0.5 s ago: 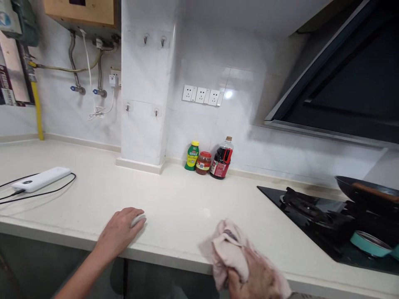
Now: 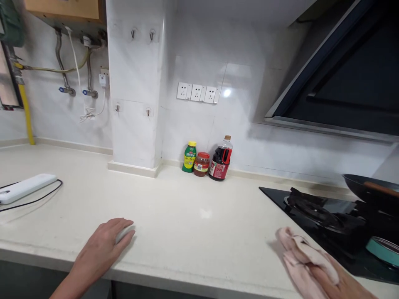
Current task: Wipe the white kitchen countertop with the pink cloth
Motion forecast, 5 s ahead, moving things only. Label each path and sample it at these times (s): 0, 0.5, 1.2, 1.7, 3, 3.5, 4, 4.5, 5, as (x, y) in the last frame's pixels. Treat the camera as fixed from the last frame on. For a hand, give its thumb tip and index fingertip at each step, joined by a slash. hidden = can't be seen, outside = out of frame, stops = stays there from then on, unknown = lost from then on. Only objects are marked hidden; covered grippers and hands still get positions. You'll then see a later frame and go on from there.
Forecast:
pink cloth: (267, 250) (286, 234) (163, 255) (270, 236) (255, 226) (229, 195) (173, 199) (213, 219) (197, 186)
left hand: (132, 233)/(133, 225) (133, 231)/(133, 224) (130, 233)/(133, 227) (132, 237)/(134, 225) (142, 207)/(145, 205) (141, 209)/(145, 210) (141, 209)/(144, 208) (136, 214)/(144, 213) (139, 214)/(143, 215)

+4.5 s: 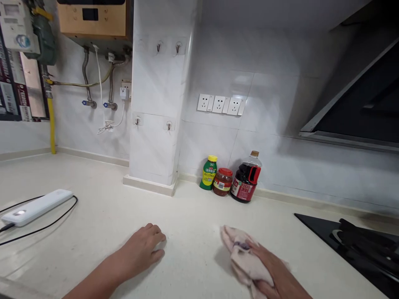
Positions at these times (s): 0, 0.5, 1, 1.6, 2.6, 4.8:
pink cloth: (248, 260) (220, 209) (196, 214) (196, 205) (102, 231) (306, 288)
left hand: (157, 249)/(165, 246) (159, 249)/(164, 250) (161, 246)/(166, 242) (156, 246)/(162, 247) (159, 228)/(162, 228) (106, 265)/(115, 248)
right hand: (257, 278)/(246, 251) (212, 207)/(216, 200) (192, 218)/(192, 205) (191, 206)/(192, 196) (93, 246)/(92, 224) (294, 292)/(292, 288)

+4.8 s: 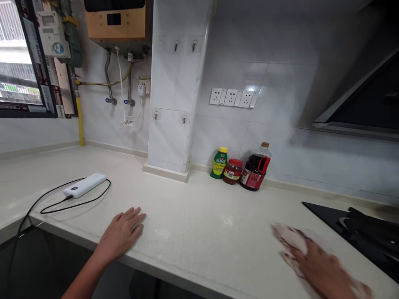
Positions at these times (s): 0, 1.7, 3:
pink cloth: (302, 253) (357, 289) (273, 223)
right hand: (290, 256)/(290, 254) (340, 284)/(349, 270) (264, 219)/(263, 210)

